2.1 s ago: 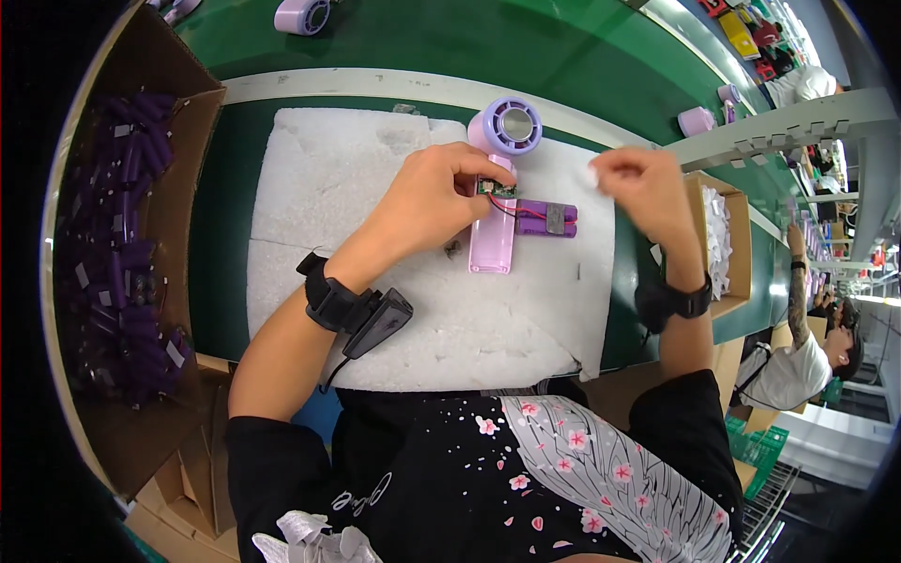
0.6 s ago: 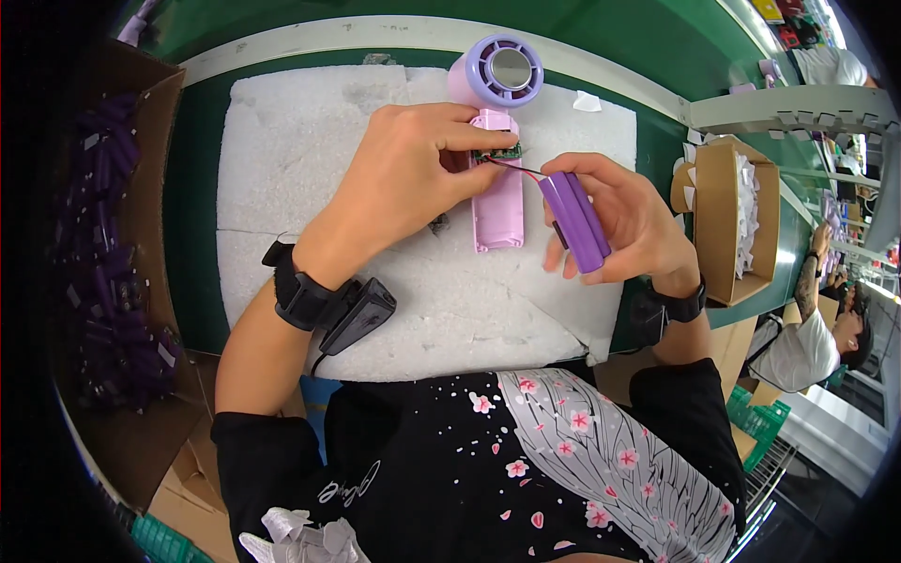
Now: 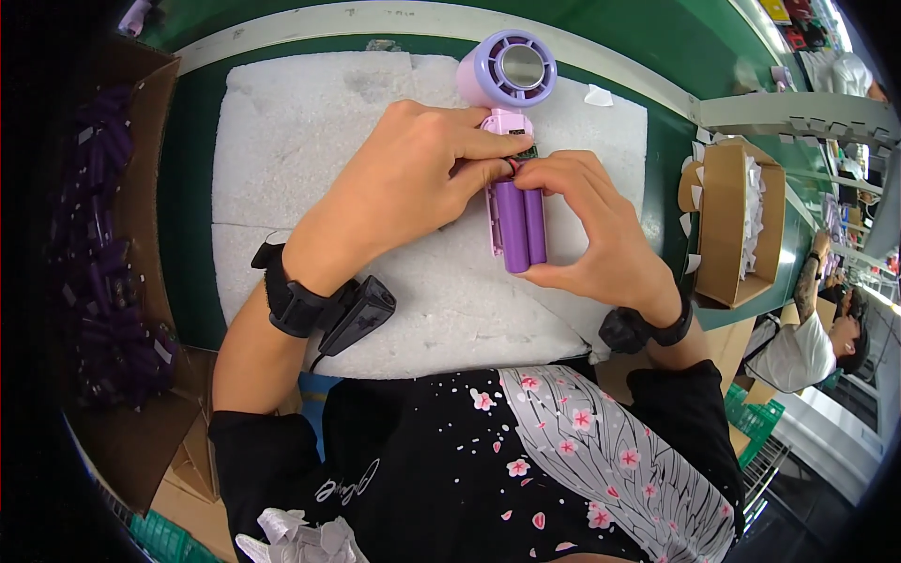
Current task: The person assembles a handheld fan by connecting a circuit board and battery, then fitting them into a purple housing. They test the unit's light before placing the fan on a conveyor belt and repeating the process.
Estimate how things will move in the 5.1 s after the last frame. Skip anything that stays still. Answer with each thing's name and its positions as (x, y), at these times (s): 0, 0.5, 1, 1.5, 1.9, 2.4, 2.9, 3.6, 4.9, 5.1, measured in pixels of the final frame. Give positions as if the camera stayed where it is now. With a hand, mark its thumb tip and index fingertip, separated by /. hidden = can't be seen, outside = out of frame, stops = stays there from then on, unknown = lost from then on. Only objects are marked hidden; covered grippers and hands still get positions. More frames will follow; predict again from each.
purple handheld fan: (510, 138) (508, 137) (508, 135) (512, 124) (521, 134) (519, 168) (750, 27) stops
purple battery pack: (520, 222) (517, 215) (516, 211) (514, 198) (516, 209) (517, 242) (619, 147) (738, 34) stops
purple handheld fan: outside outside outside outside outside outside outside (587, 124) (576, 239) (570, 196)
left hand: (488, 165)/(522, 136) (487, 166)/(526, 138) (493, 162)/(529, 141) (488, 195)/(518, 144) (495, 205)/(519, 145) (515, 215)/(548, 156) (515, 141)/(526, 106) (307, 18)/outside (568, 193)/(583, 151) (535, 191)/(559, 125)
right hand: (526, 264)/(516, 180) (526, 252)/(522, 207) (530, 248)/(557, 240) (516, 249)/(548, 226) (510, 222)/(522, 176) (527, 248)/(532, 200) outside (589, 103)/(586, 95) (572, 183)/(587, 178) (562, 175)/(581, 170)

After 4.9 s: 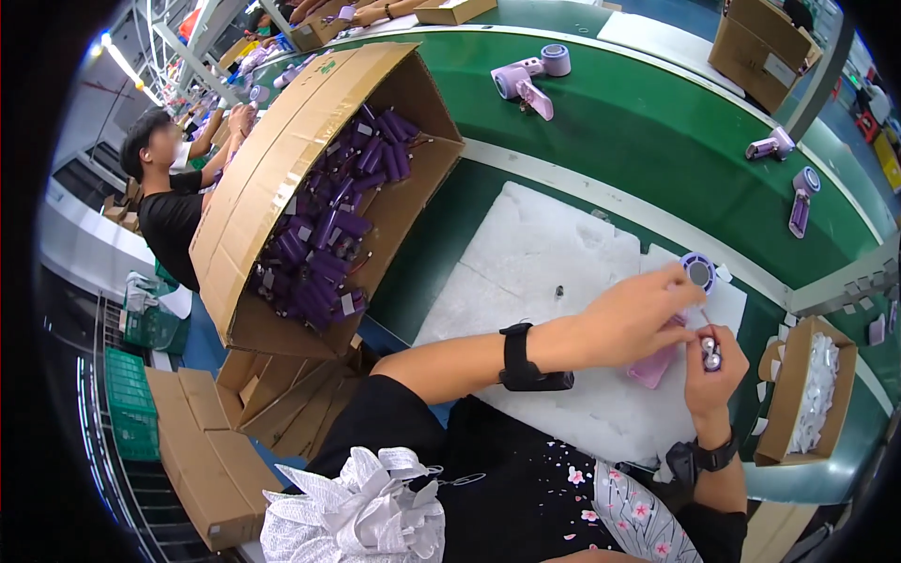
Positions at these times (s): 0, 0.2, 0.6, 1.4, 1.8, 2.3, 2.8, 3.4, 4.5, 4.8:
purple handheld fan: (676, 321) (680, 315) (679, 300) (673, 300) (667, 305) (672, 300) (668, 302) (672, 302) (670, 294) (670, 294)
purple battery pack: (711, 353) (704, 344) (678, 348) (661, 362) (655, 369) (682, 371) (687, 358) (676, 361) stops
left hand: (681, 337)/(698, 308) (660, 338)/(688, 292) (633, 333)/(660, 310) (615, 334)/(638, 326) (611, 338)/(628, 338) (630, 339)/(638, 328) (620, 335)/(638, 320) (628, 328)/(645, 306) (633, 323)/(653, 307) (635, 318)/(652, 306)
right hand: (686, 339)/(698, 338) (681, 333)/(696, 333) (655, 338)/(675, 329) (646, 349)/(655, 341) (638, 357)/(647, 344) (655, 347)/(660, 338) (656, 338)/(659, 329) (648, 341)/(655, 333) (653, 339)/(667, 309) (653, 333)/(667, 304)

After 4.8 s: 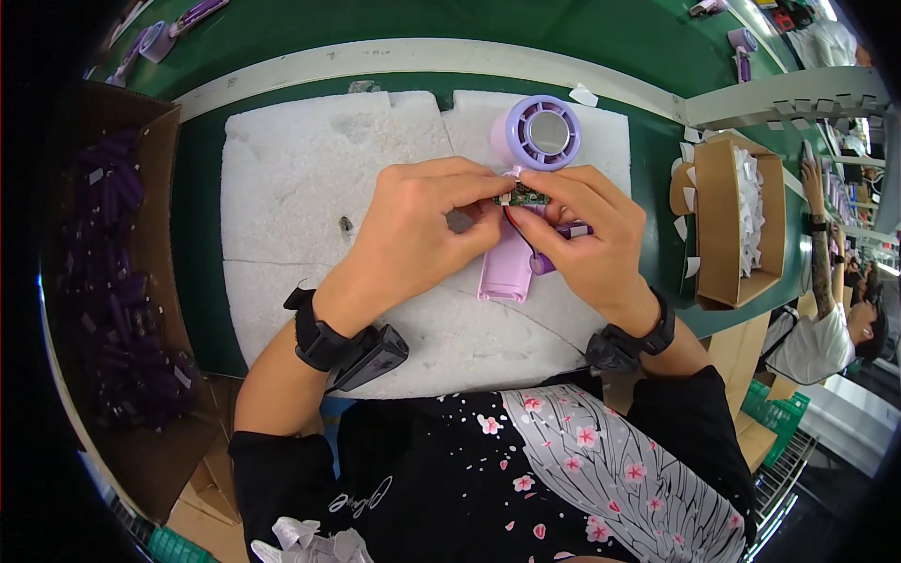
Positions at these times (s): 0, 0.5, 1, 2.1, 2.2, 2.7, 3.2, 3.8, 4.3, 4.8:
purple handheld fan: (522, 193) (520, 193) (519, 193) (518, 198) (514, 192) (485, 160) (487, 159) (496, 159) (507, 154) (490, 132)
purple battery pack: (559, 248) (554, 246) (546, 262) (567, 248) (565, 247) (534, 219) (526, 213) (535, 215) (551, 205) (547, 177)
purple handheld fan: outside outside outside outside outside outside outside outside outside (620, 4)
white adhesive backing paper: (579, 231) hidden hidden (580, 254) (574, 253) (557, 230) (551, 229) (544, 229) hidden hidden
left hand: (487, 210)/(504, 185) (484, 206)/(503, 180) (484, 217)/(513, 179) (483, 210)/(525, 196) (479, 207)/(522, 193) (456, 195)/(493, 167) (460, 190)/(492, 166) (476, 186)/(505, 161) (498, 177)/(520, 154) (485, 151)/(502, 124)
right hand: (520, 214)/(523, 176) (516, 209)/(523, 172) (525, 216)/(530, 192) (541, 256)/(544, 210) (542, 263)/(543, 216) (556, 241)/(560, 227) (553, 246)/(554, 240) (556, 231)/(571, 231) (572, 202)/(577, 198) (627, 37)/(636, 7)

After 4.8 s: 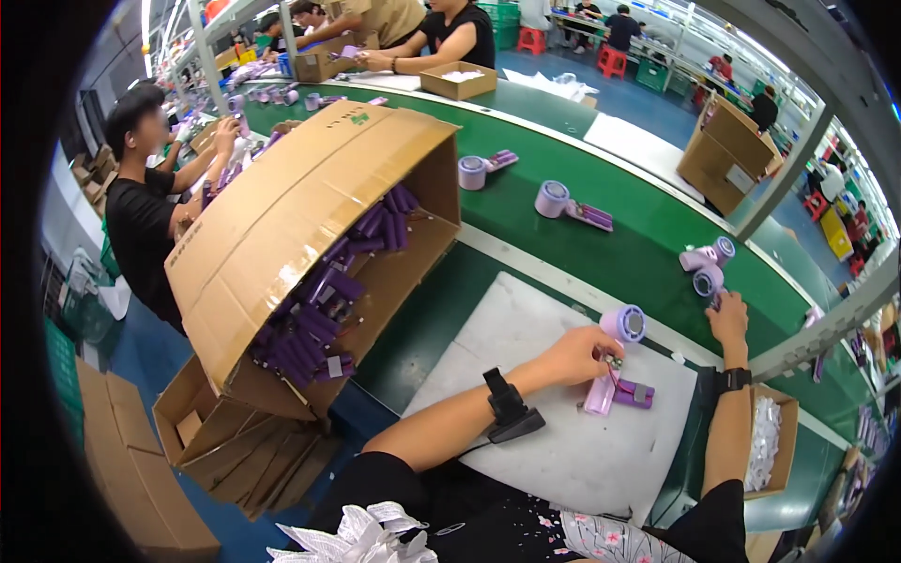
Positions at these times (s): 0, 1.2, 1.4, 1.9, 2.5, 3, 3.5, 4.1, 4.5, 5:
purple handheld fan: (611, 355) (593, 364) (597, 378) (592, 375) (589, 379) (593, 376) (599, 374) (602, 370) (604, 364) (607, 363)
purple battery pack: (633, 394) (616, 401) (612, 433) (622, 430) (591, 422) (591, 418) (595, 414) (592, 409) (593, 404) (594, 402)
purple handheld fan: (711, 287) (706, 400) stops
left hand: (604, 365)/(620, 353) (583, 374)/(603, 365) (587, 388)/(607, 378) (587, 387)/(606, 371) (588, 385)/(607, 372) (582, 385)/(600, 375) (592, 379)/(607, 371) (593, 402)/(611, 371) (596, 396)/(616, 364) (593, 399)/(618, 367)
right hand: (711, 312)/(723, 288) (616, 421)/(621, 393) (609, 452)/(606, 421) (625, 463)/(610, 393) (582, 454)/(602, 401) (586, 455)/(601, 409) (588, 445)/(607, 412) (584, 434)/(611, 384) (593, 431)/(616, 385) (591, 427)/(618, 379)

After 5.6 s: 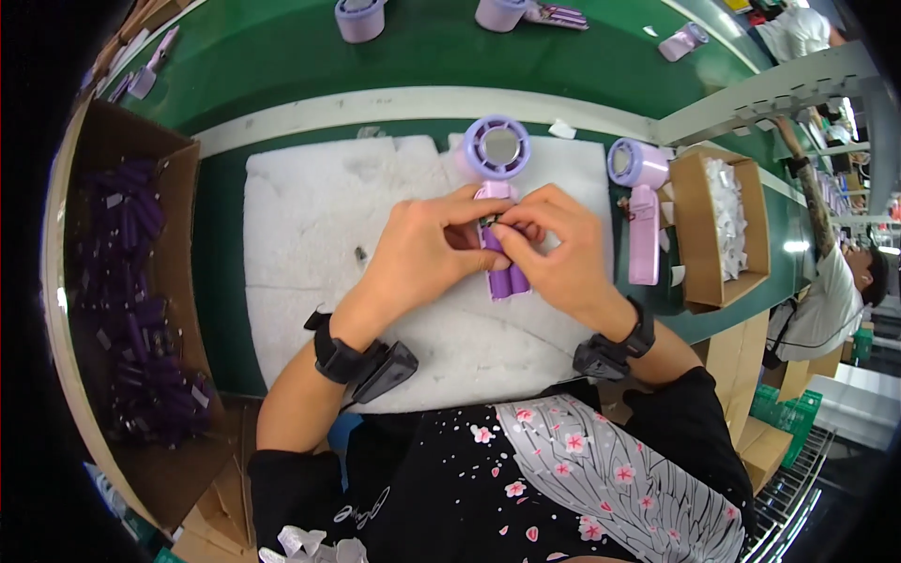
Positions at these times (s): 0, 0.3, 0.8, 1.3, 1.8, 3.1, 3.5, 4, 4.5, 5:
purple handheld fan: (497, 201) (498, 200) (511, 145) outside outside outside hidden hidden hidden hidden
purple battery pack: (505, 265) (506, 258) (513, 198) (527, 19) (527, 19) hidden hidden hidden hidden hidden
purple handheld fan: (642, 204) (642, 204) (642, 204) (665, 199) (554, 175) (541, 183) (525, 189) (528, 202) (526, 202) (526, 209)
purple battery pack: hidden hidden hidden hidden hidden (598, 180) (561, 228) (558, 244) (563, 247) (577, 202)
left hand: (498, 264)/(505, 204) (497, 263)/(506, 203) (485, 216)/(491, 160) (454, 142)/(446, 129) (248, 375)/(231, 337) (488, 226)/(493, 170) (481, 226)/(486, 202) (483, 251)/(503, 227) (469, 252)/(494, 242) (511, 272)/(507, 245)
right hand: (499, 233)/(504, 222) (513, 227)/(510, 218) (518, 230)/(507, 171) (659, 219)/(682, 164) (555, 185)/(565, 153) (561, 179)/(568, 174) (519, 231)/(537, 213) (524, 242)/(534, 227) (527, 246)/(527, 233) (552, 218)/(557, 161)

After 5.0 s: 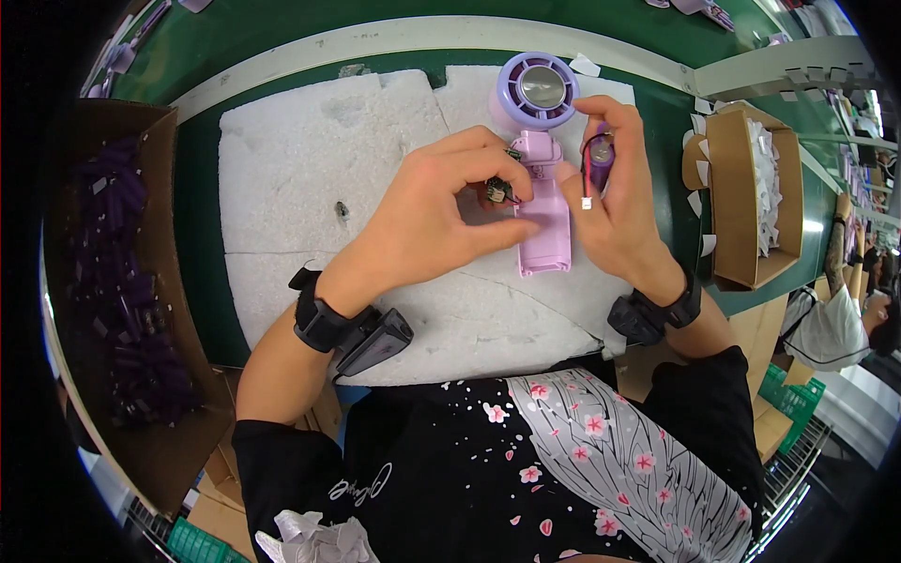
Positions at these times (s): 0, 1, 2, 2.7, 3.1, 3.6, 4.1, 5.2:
purple handheld fan: (539, 160) (539, 163) (564, 168) (576, 158) (575, 160) (557, 168) (532, 167) (521, 158)
purple battery pack: (600, 155) (588, 186) (618, 189) (621, 172) (616, 176) (601, 187) (587, 193) (585, 201)
left hand: (520, 231)/(517, 200) (508, 192)/(516, 179) (539, 193)/(567, 154) (553, 175)/(566, 152) (550, 182)/(567, 156) (535, 196)/(550, 173) (501, 199)/(520, 157) (489, 191)/(523, 161)
right hand: (569, 170)/(577, 105) (536, 198)/(540, 184) (589, 196)/(590, 170) (585, 173)/(592, 137) (585, 171)/(584, 136) (563, 186)/(566, 152) (545, 191)/(548, 163) (560, 221)/(549, 153)

